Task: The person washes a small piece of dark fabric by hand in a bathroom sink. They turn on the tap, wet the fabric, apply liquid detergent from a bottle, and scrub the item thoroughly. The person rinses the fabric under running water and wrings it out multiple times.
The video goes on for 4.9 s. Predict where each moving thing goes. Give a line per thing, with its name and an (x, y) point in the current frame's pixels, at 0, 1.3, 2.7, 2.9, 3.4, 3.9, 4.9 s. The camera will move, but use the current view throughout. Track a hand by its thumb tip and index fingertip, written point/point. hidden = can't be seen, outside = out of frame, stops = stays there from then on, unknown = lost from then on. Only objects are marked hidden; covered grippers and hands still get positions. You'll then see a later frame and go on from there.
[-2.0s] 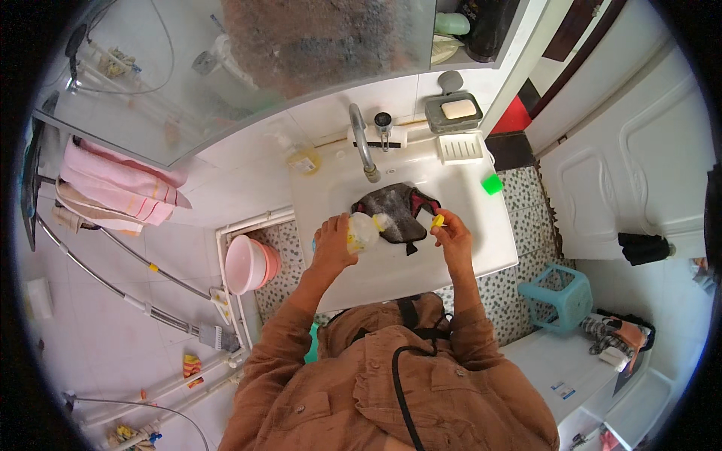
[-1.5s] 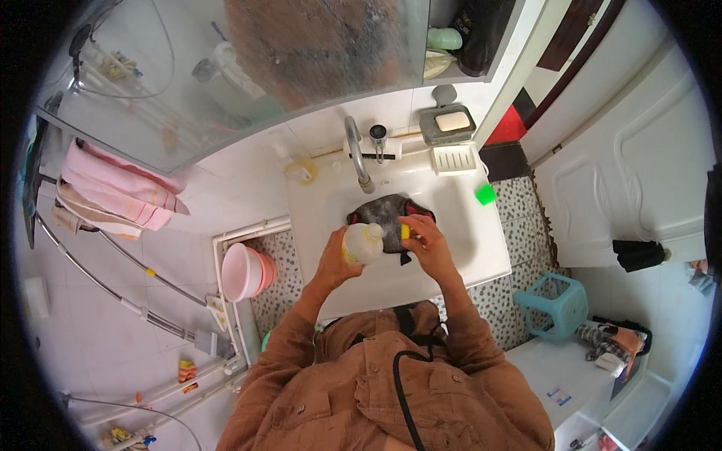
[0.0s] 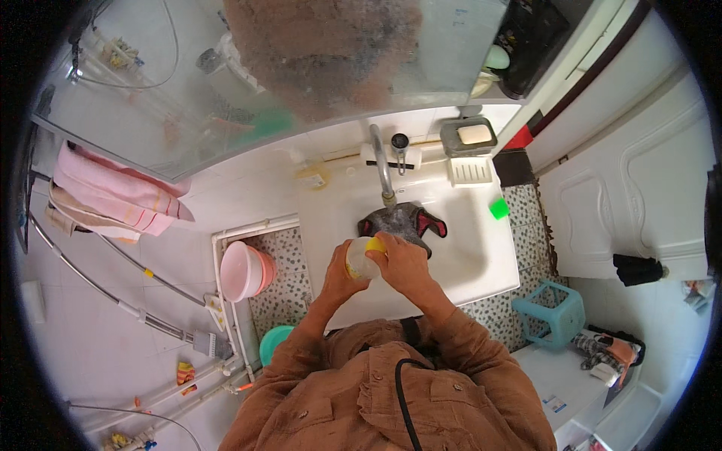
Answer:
dark gray and red cloth: (402, 224) (383, 240) (375, 242) (387, 258) (387, 245) (370, 246) (385, 250)
clear plastic detergent bottle: (361, 260) (305, 198) stops
yellow bottle cap: (375, 246) (293, 188) stops
left hand: (368, 277)/(355, 241) (332, 246)/(304, 233) (372, 236)/(384, 232) (376, 234)/(387, 232) (369, 228)/(377, 229) (365, 239)/(375, 243) (383, 239)/(384, 235)
right hand: (371, 254)/(381, 237) (393, 253)/(395, 244) (371, 244)/(377, 243) (381, 230)/(387, 234) (391, 224)/(394, 231) (357, 259)/(364, 256) (391, 229)/(392, 229)

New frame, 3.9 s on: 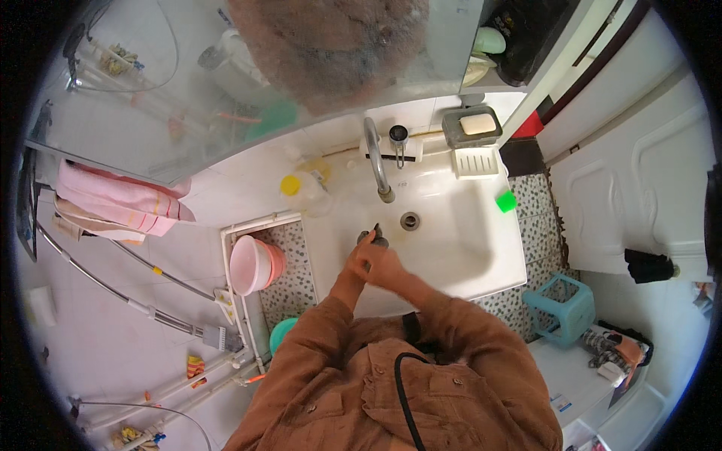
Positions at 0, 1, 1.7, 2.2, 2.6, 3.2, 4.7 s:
dark gray and red cloth: (373, 240) (388, 245) (386, 255) (385, 254) (391, 248) (396, 233) (391, 245)
left hand: (369, 233)/(379, 237) (386, 233)/(388, 229) (376, 232)/(385, 232) (378, 229)/(387, 231) (379, 227)/(387, 229) (379, 232)/(391, 236) (372, 235)/(384, 236)
right hand: (359, 253)/(367, 251) (395, 222)/(396, 223) (376, 237)/(384, 237) (386, 223)/(392, 230) (395, 227)/(398, 225) (377, 239)/(384, 235) (360, 253)/(366, 242)

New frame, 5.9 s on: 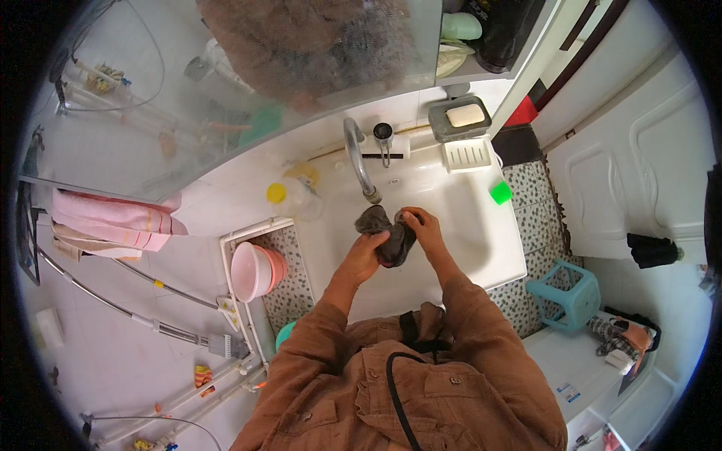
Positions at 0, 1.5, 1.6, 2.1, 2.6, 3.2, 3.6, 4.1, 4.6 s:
dark gray and red cloth: (388, 237) (381, 249) (376, 250) (394, 247) (401, 252) (385, 233) (380, 249) (386, 240) (360, 278)
left hand: (383, 230)/(388, 223) (370, 235)/(382, 233) (368, 234)/(380, 234) (396, 245)/(394, 239) (369, 225)/(388, 229) (386, 214)/(395, 213) (375, 225)/(382, 221) (382, 237)/(383, 222) (367, 232)/(391, 231)
right hand: (400, 216)/(400, 215) (386, 223)/(390, 233) (380, 231)/(383, 238) (393, 216)/(396, 208) (371, 239)/(371, 238) (381, 221)/(387, 216) (375, 227)/(379, 221) (395, 215)/(395, 212) (360, 255)/(365, 250)

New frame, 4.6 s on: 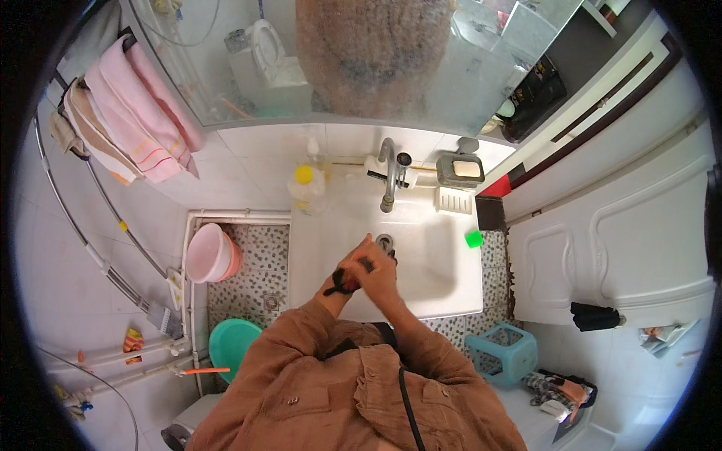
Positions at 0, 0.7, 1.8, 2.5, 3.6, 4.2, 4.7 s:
dark gray and red cloth: (350, 276) (378, 262) (390, 248) (385, 251) (392, 246) (387, 240) (382, 256)
left hand: (366, 239)/(386, 245) (375, 226)/(382, 229) (377, 241)/(369, 230) (382, 239)/(390, 237) (367, 236)/(371, 236) (372, 235)/(380, 236) (380, 238)/(388, 240)
right hand: (361, 254)/(366, 251) (386, 227)/(392, 233) (414, 246)/(404, 233) (392, 231)/(397, 240) (439, 231)/(427, 226) (404, 231)/(404, 224) (388, 233)/(395, 240)

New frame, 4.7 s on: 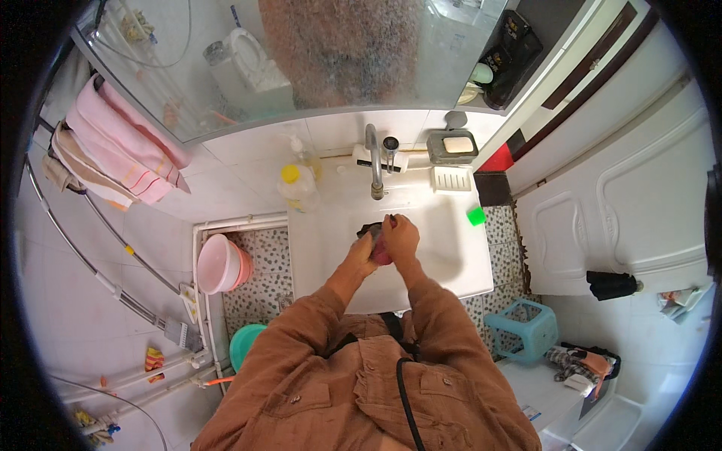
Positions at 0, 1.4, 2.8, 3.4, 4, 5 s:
dark gray and red cloth: (378, 245) (384, 237) (394, 229) (389, 224) (380, 235) (382, 241)
left hand: (373, 226)/(383, 227) (360, 243)/(364, 236) (358, 225)/(361, 214) (349, 214)/(351, 212) (389, 236)/(382, 225) (397, 218)/(398, 207)
right hand: (379, 221)/(388, 227) (352, 257)/(359, 256) (425, 206)/(423, 200) (437, 207)/(437, 208) (390, 222)/(392, 209) (384, 230)/(384, 200)

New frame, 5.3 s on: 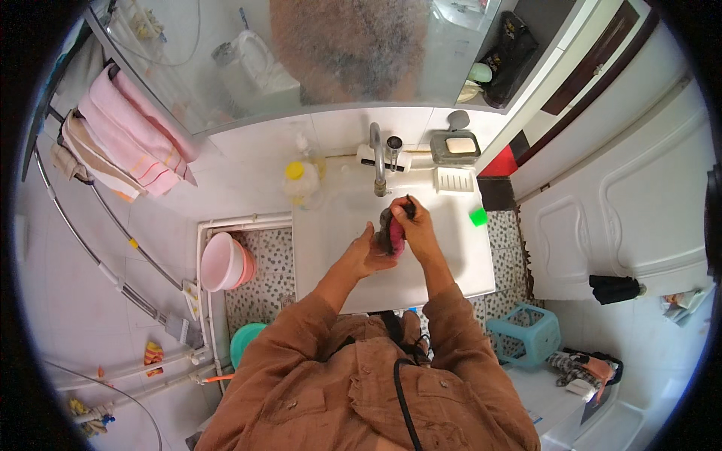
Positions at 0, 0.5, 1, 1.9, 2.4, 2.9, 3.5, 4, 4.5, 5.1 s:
dark gray and red cloth: (393, 230) (385, 245) (372, 240) (389, 242) (383, 230) (375, 245) (371, 244) (389, 239) (390, 246) (366, 237)
left hand: (379, 226)/(387, 230) (380, 229)/(388, 229) (377, 229)/(384, 227) (397, 235)/(397, 233) (373, 235)/(371, 234) (377, 234)/(385, 235) (372, 231)/(378, 232) (392, 229)/(397, 231) (387, 255)/(386, 232) (370, 219)/(373, 222)
right hand: (392, 210)/(393, 210) (381, 229)/(388, 228) (370, 238)/(373, 232) (415, 209)/(398, 211) (386, 212)/(389, 208) (373, 231)/(380, 233) (376, 229)/(380, 235) (412, 225)/(385, 224) (392, 217)/(390, 223) (371, 236)/(372, 230)

